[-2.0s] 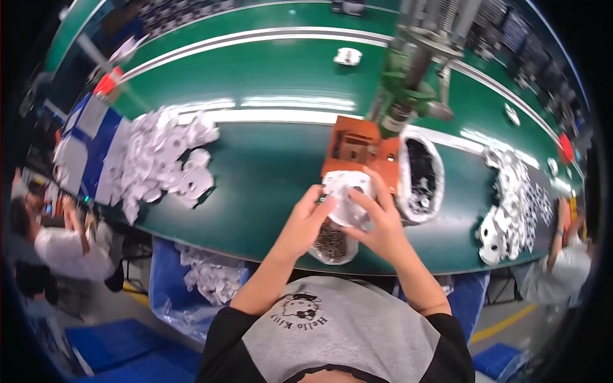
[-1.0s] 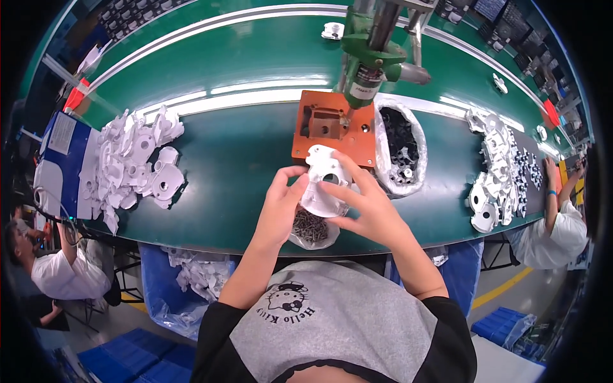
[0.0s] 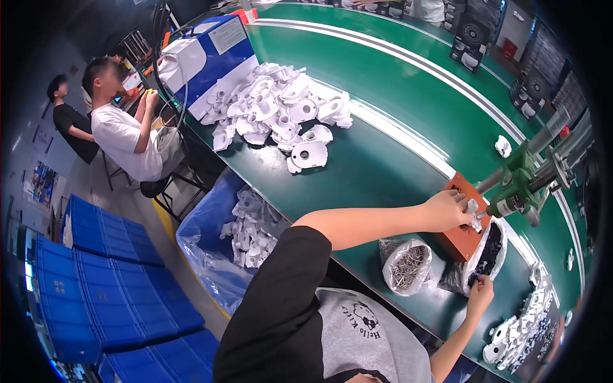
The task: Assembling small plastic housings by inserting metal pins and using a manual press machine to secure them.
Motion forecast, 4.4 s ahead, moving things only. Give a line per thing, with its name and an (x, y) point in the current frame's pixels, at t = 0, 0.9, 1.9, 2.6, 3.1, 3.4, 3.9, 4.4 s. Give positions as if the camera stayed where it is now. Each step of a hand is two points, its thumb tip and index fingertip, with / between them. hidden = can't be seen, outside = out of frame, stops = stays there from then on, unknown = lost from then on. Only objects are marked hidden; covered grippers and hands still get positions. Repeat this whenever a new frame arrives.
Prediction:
small black plastic piece: hidden (485, 282) (467, 220) stops
small metal pin: hidden hidden hidden hidden hidden (422, 255) (426, 255) (444, 257)
left hand: (460, 219)/(463, 216) (455, 223)/(456, 219) (447, 247)/(457, 216) stops
right hand: (478, 281)/(480, 278) (485, 282)/(487, 279) (469, 220)/(474, 219) (420, 269)/(423, 262) (426, 263)/(428, 253) (425, 261)/(426, 254) (425, 260)/(427, 256) (447, 259)/(447, 261)

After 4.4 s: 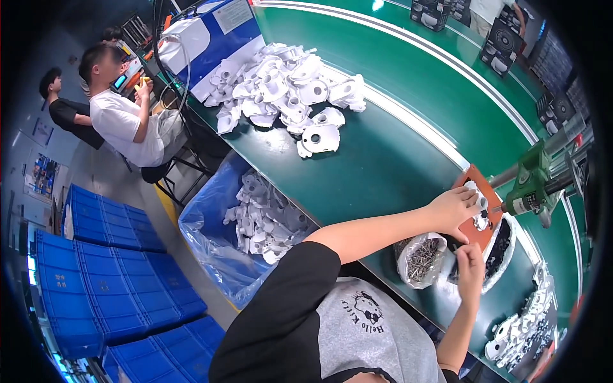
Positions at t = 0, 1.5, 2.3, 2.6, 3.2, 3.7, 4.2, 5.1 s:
white plastic housing: (477, 205) (513, 209) (517, 222) (520, 217) (535, 257) (530, 250) (497, 164) (489, 106)
press lever with red knob: (557, 193) (557, 193) (563, 185) (552, 256) (574, 210) (563, 195) stops
small metal pin: (456, 251) (484, 214) hidden hidden hidden hidden hidden hidden
left hand: (463, 240)/(476, 206) (460, 241)/(468, 208) (461, 240)/(470, 205) (457, 240)/(466, 202) (457, 232)/(469, 191) (457, 201)/(469, 178) (451, 135)/(447, 128) (319, 141)/(307, 147)
right hand: (459, 252)/(459, 255) (486, 213)/(486, 210) (585, 147)/(572, 138) (546, 253)/(552, 265) unknown

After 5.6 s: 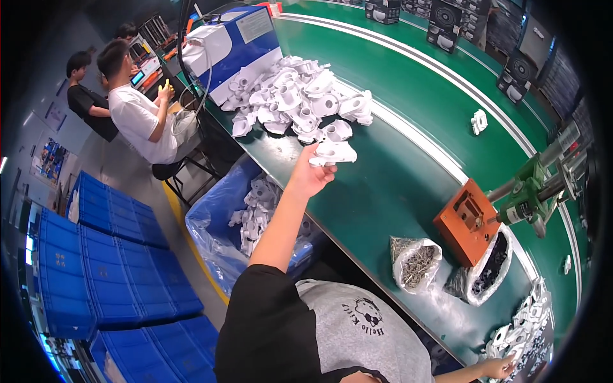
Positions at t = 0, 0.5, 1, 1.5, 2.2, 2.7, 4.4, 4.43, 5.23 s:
white housing half with tube: (333, 153) (421, 213) (434, 258) (445, 256) (445, 266) (455, 272) (477, 215) stops
white housing plate with pegs: (505, 362) (467, 272) (449, 263) (449, 259) (447, 268) (449, 281) hidden hidden hidden
left hand: (315, 144)/(330, 148) (388, 188)/(403, 187) (435, 245)/(431, 245) (437, 286)/(429, 265) (426, 292)/(437, 264) (431, 274)/(446, 259) (461, 227)/(463, 221) (461, 227)/(463, 220) (462, 225)/(470, 218)
right hand: (512, 354)/(512, 371) (475, 288)/(482, 280) (459, 272)/(463, 259) (443, 264)/(466, 239) (442, 269)/(453, 239) (437, 284)/(416, 265) (473, 230)/(477, 226) (471, 231)/(476, 226) (429, 261)/(431, 253)

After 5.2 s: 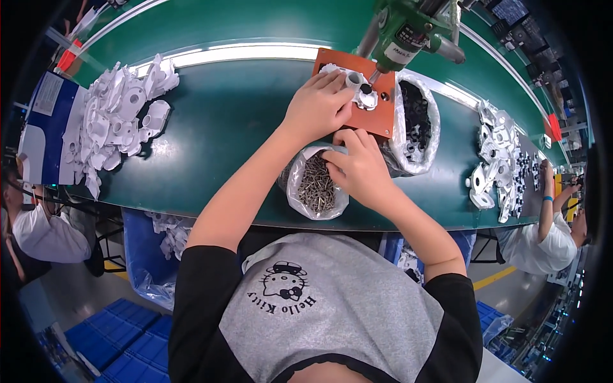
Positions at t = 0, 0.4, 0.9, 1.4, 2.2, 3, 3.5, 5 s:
white housing half with tube: (352, 84) (353, 83) (352, 83) (352, 82) hidden (342, 79) (354, 77) (312, 3)
press lever with red knob: (455, 19) (455, 19) (455, 19) (455, 19) (455, 19) (457, 2) hidden (459, 18)
small metal pin: hidden hidden (320, 160) (376, 94) (371, 83) hidden hidden hidden
right hand: (334, 165)/(328, 156) (329, 166)/(328, 157) (328, 163)/(327, 156) (378, 98)/(377, 94) (373, 85)/(374, 84) outside unknown

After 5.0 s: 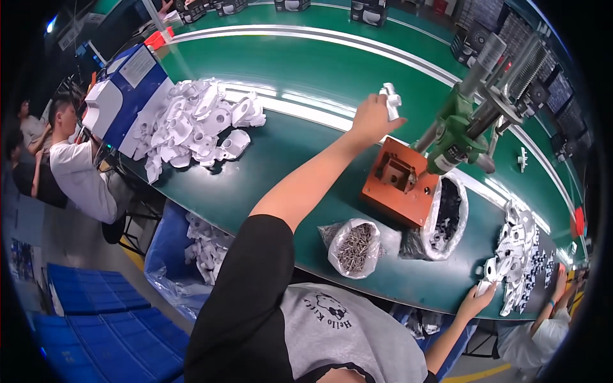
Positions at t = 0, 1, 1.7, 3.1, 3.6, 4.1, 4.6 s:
white housing half with tube: (234, 145) (326, 188) (368, 238) (401, 167) (406, 174) stops
white housing plate with pegs: (488, 279) (390, 230) (381, 235) hidden hidden hidden hidden
small black plastic piece: hidden hidden hidden hidden (448, 234) (415, 179) (412, 179)
left hand: (401, 123)/(383, 99) (307, 168)/(315, 169) (361, 223)/(365, 218) (387, 176)/(392, 171) (393, 183)/(395, 178) (392, 186)/(393, 180) (393, 183)/(400, 174)
right hand: (478, 288)/(498, 281) (410, 228)/(404, 204) (396, 225)/(382, 216) (431, 241)/(433, 240) (447, 238)/(448, 229) (417, 182)/(420, 178) (414, 191)/(414, 182)

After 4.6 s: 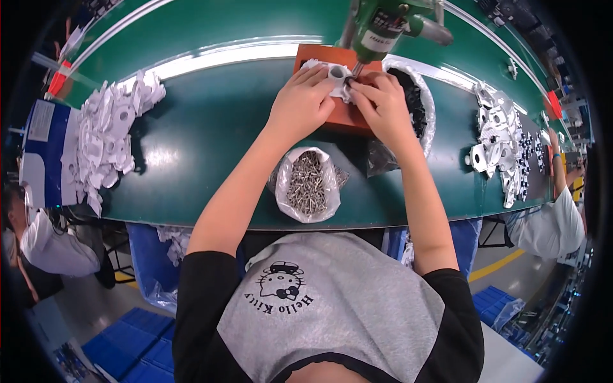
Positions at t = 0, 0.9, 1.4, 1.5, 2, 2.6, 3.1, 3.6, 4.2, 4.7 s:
small metal pin: hidden hidden (303, 184) (302, 181) (309, 181) (344, 160) (370, 86) (383, 90) hidden hidden
right hand: (356, 96)/(353, 86) (311, 194)/(307, 186) (315, 185)/(309, 180) (315, 182)/(310, 177) (320, 181)/(314, 175) (356, 151)/(346, 154) (382, 77)/(372, 81) (389, 89)/(385, 88) (387, 148)/(389, 146) (350, 171)/(349, 163)

